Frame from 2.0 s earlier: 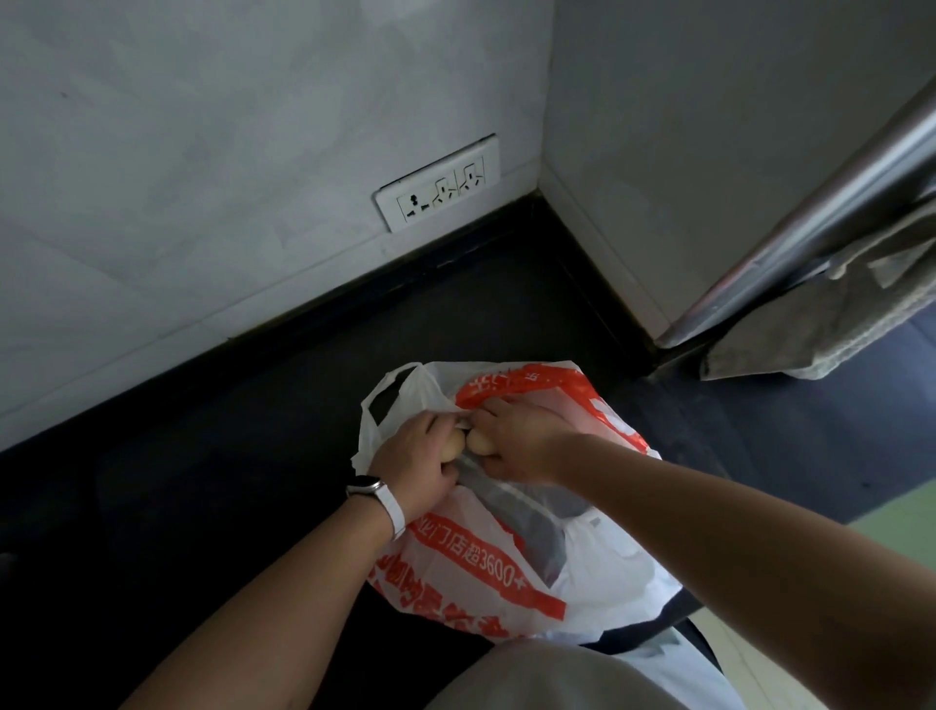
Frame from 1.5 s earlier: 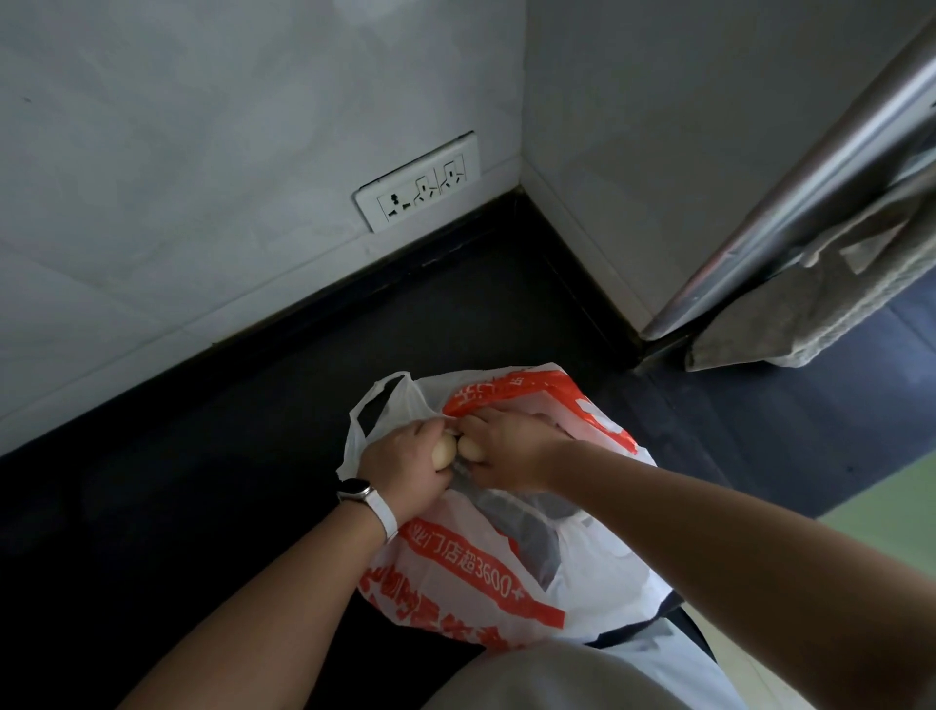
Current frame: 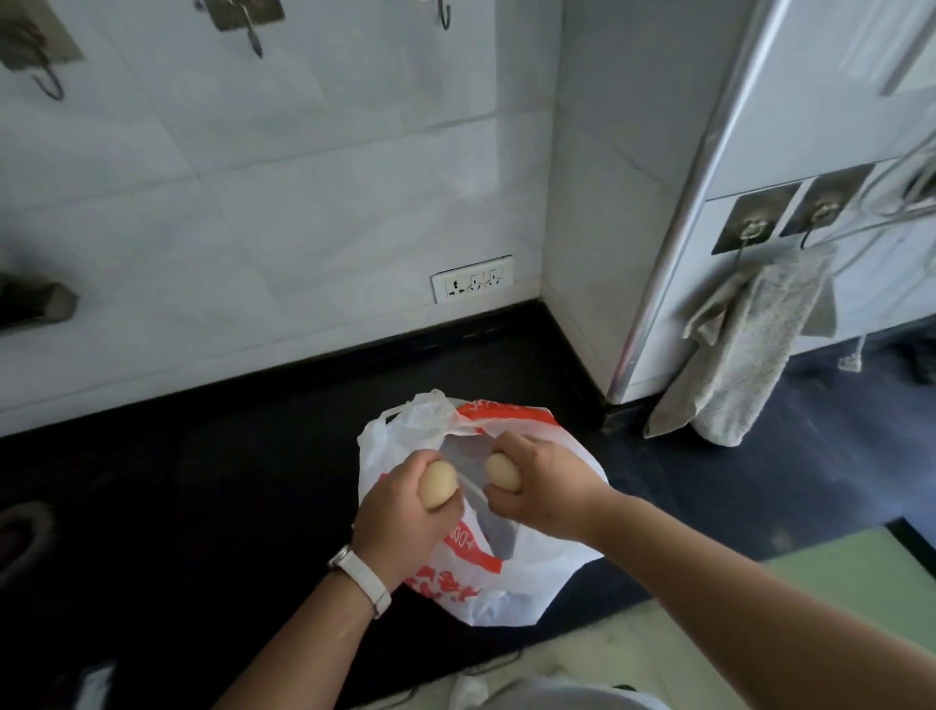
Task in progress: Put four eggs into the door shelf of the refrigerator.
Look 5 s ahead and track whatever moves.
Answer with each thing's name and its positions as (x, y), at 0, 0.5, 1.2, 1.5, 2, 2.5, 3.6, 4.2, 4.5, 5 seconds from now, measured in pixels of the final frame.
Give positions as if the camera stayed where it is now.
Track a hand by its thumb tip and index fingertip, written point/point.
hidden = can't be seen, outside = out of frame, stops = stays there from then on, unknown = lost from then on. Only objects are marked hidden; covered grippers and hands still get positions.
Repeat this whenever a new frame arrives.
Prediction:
brown egg: (437, 483) (375, 580) outside hidden hidden hidden hidden hidden hidden hidden
brown egg: (502, 471) (445, 536) outside outside hidden hidden hidden hidden hidden hidden
left hand: (462, 494)/(448, 472) (419, 576)/(393, 558) outside unknown
right hand: (481, 491)/(485, 464) (432, 567)/(429, 539) outside unknown

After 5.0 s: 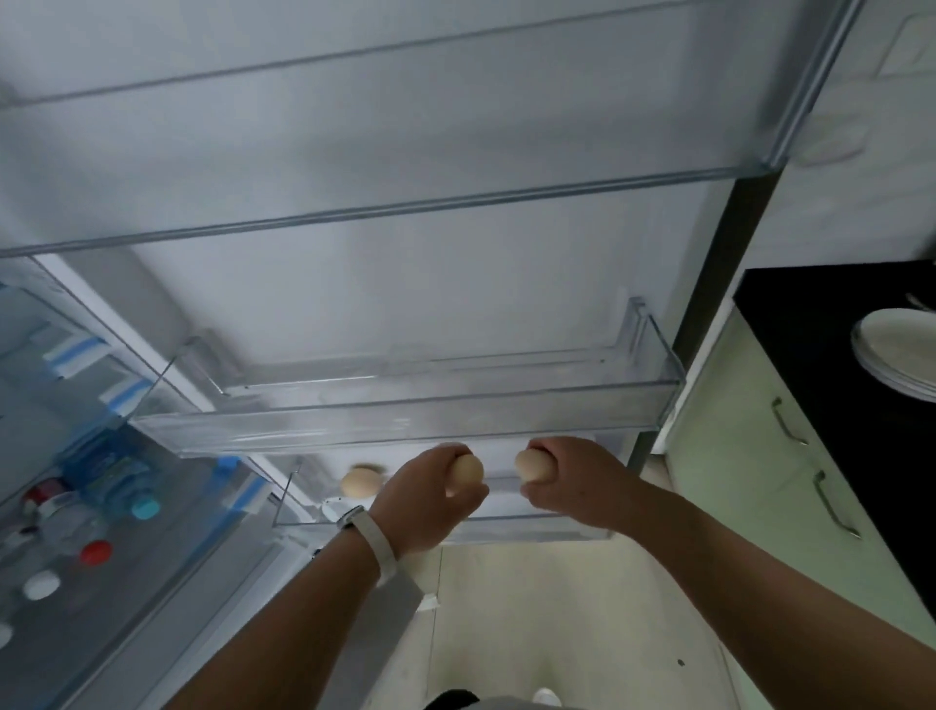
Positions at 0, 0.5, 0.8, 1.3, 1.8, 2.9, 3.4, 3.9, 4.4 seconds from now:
brown egg: (465, 471) (481, 482) (484, 485) (484, 488) (471, 475) (471, 475) (471, 475) (471, 475) hidden
brown egg: (534, 466) (522, 472) (518, 478) (517, 485) (529, 476) (529, 476) (529, 476) (529, 476) hidden
left hand: (485, 483)/(474, 463) (496, 498)/(484, 487) (494, 498)/(485, 486) (493, 501)/(507, 472) (476, 478)/(472, 458) (477, 539)/(490, 500) outside/(579, 693) outside unknown
right hand: (520, 490)/(525, 464) (520, 491)/(530, 482) (516, 498)/(519, 495) (514, 505)/(516, 481) (529, 477)/(540, 472) (523, 563)/(542, 527) outside outside unknown

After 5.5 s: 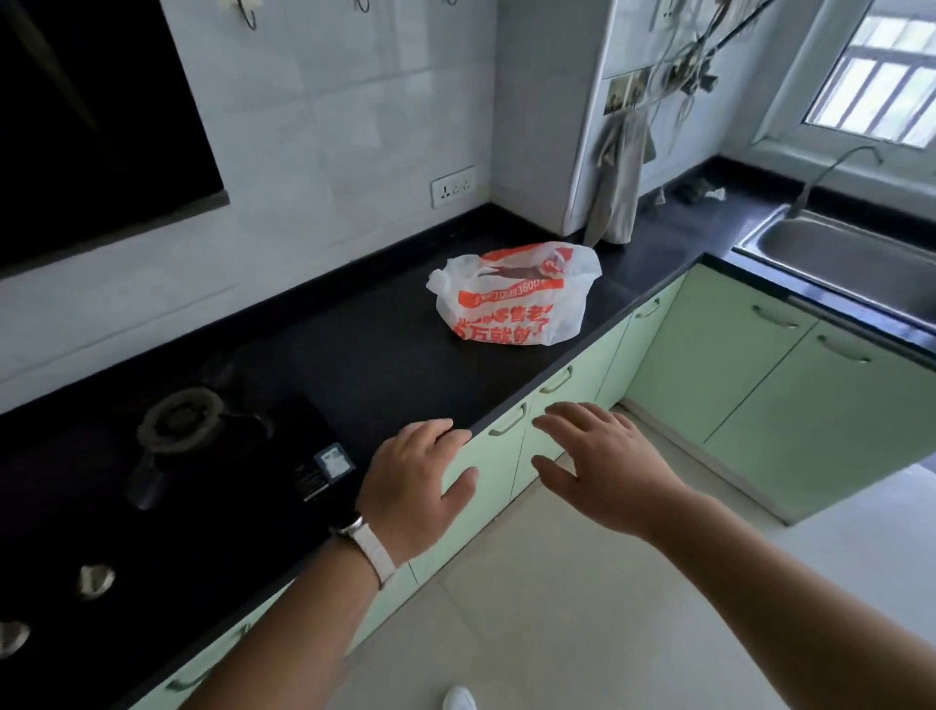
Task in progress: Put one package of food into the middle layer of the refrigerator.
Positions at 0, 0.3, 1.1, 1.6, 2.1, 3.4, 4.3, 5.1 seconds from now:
red food package: hidden hidden hidden hidden hidden (497, 307) (513, 278) (538, 236)
left hand: (470, 468)/(461, 440) (491, 406)/(487, 388) (601, 277)/(589, 268) (564, 276)/(551, 271) (536, 281)/(528, 260) (505, 330)/(494, 335) (503, 300)/(498, 304) (531, 232)/(515, 239)
right hand: (534, 457)/(531, 417) (550, 406)/(552, 377) (633, 273)/(622, 276) (600, 269)/(589, 271) (561, 259)/(553, 258) (515, 302)/(516, 307) (524, 276)/(523, 274) (552, 236)/(551, 230)

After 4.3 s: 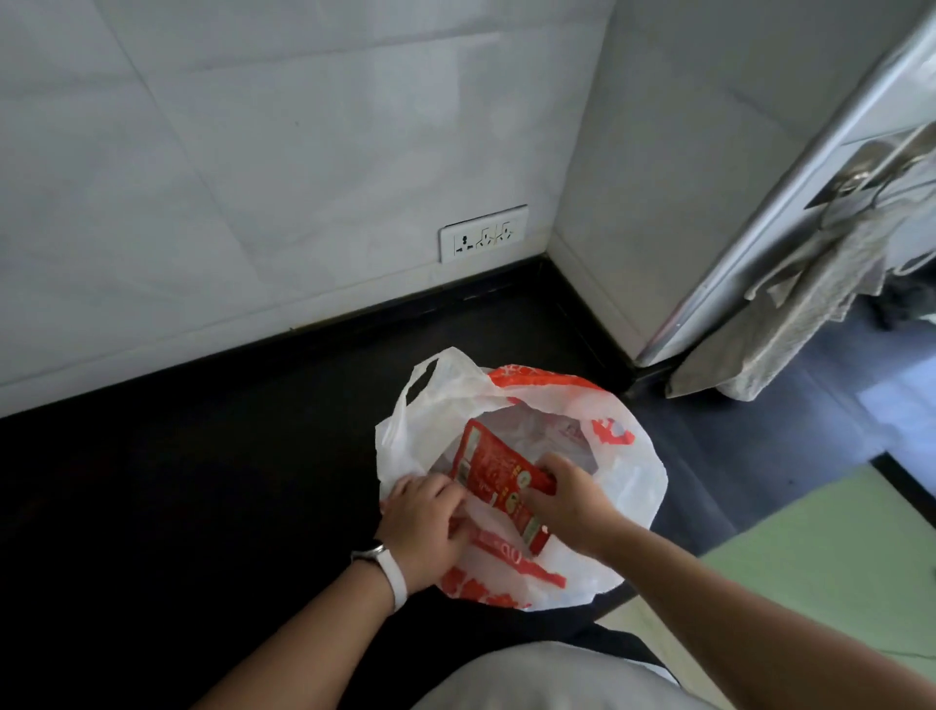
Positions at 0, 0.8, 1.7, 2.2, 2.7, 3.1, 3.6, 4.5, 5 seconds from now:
red food package: (502, 485) (570, 443) (614, 447) (573, 690) outside hidden hidden hidden hidden
left hand: (471, 522)/(468, 509) (555, 428)/(527, 415) (591, 443)/(574, 429) (536, 678)/(500, 654) outside unknown
right hand: (523, 488)/(523, 484) (591, 461)/(593, 447) (605, 447)/(592, 410) (552, 628)/(545, 600) outside unknown

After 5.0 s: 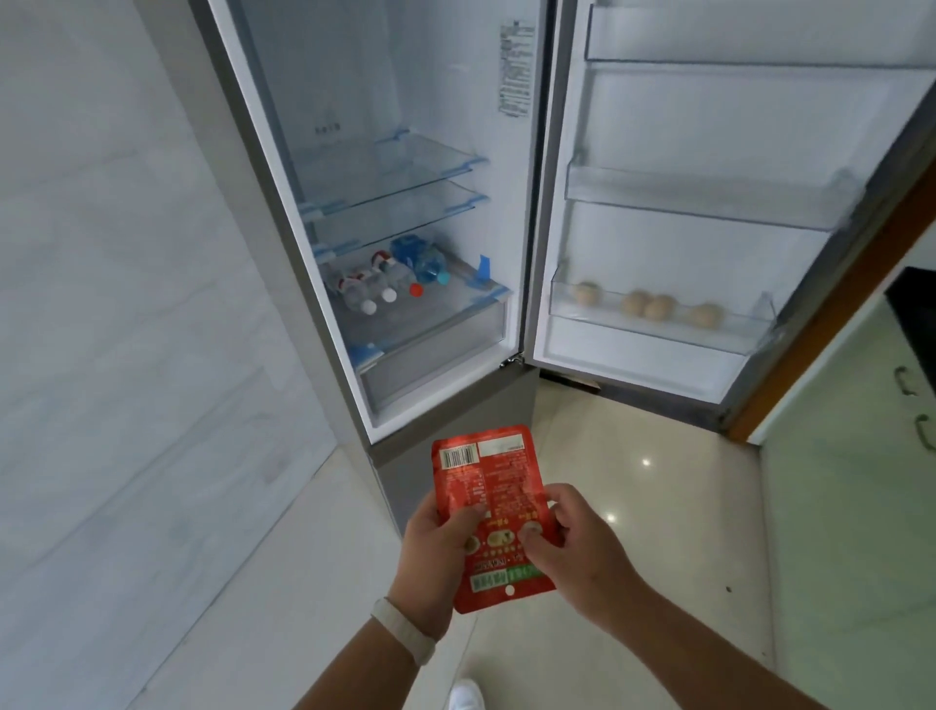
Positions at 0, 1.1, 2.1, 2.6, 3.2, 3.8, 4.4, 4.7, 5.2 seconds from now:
red food package: (496, 517) (464, 313) (398, 152) (364, 145) (373, 166) stops
left hand: (480, 506)/(481, 490) (457, 297)/(454, 296) (387, 143)/(393, 142) (358, 136)/(356, 140) (367, 161)/(358, 172) (399, 164)/(401, 151) (460, 211)/(451, 195) (479, 211)/(474, 198) (503, 261)/(502, 243)
right hand: (515, 526)/(525, 502) (480, 309)/(485, 293) (412, 145)/(414, 125) (374, 140)/(377, 127) (377, 158)/(383, 157) (415, 153)/(416, 151) (483, 179)/(479, 177) (509, 189)/(507, 186) (553, 241)/(554, 239)

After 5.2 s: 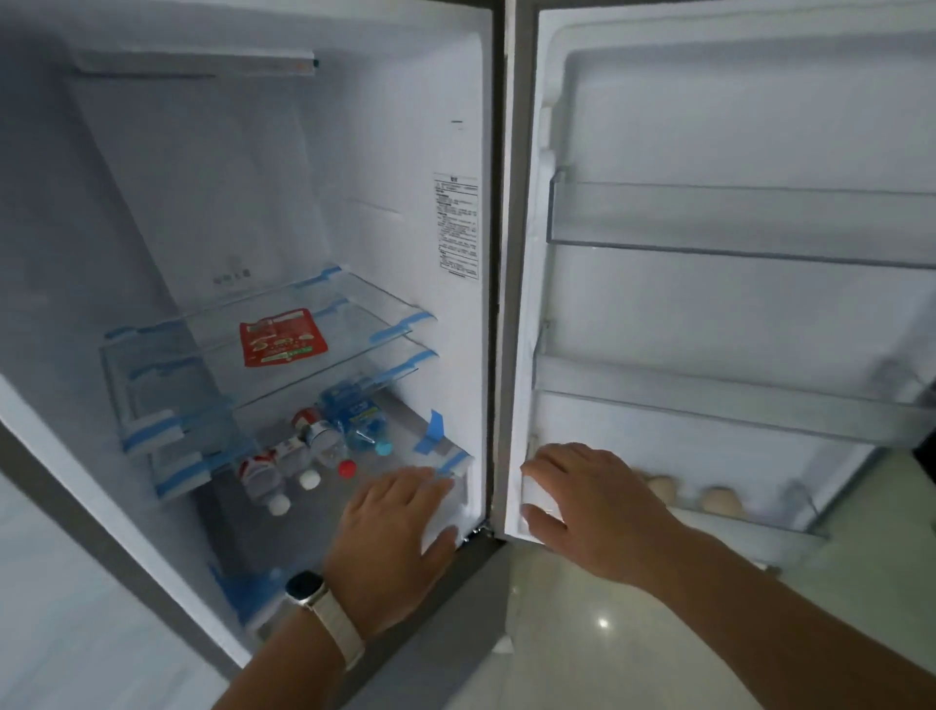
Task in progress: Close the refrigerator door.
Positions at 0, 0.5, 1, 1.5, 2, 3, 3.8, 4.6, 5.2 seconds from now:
refrigerator door: (724, 300) (724, 300) (724, 300) (724, 300) (724, 300) (742, 291) (807, 360) (635, 470) (436, 394)
left hand: (450, 533)/(448, 488) (670, 622)/(661, 567) outside outside outside (903, 435)/outside outside outside outside
right hand: (525, 505)/(525, 477) (775, 632)/(764, 599) outside outside outside outside outside outside outside/(675, 702)

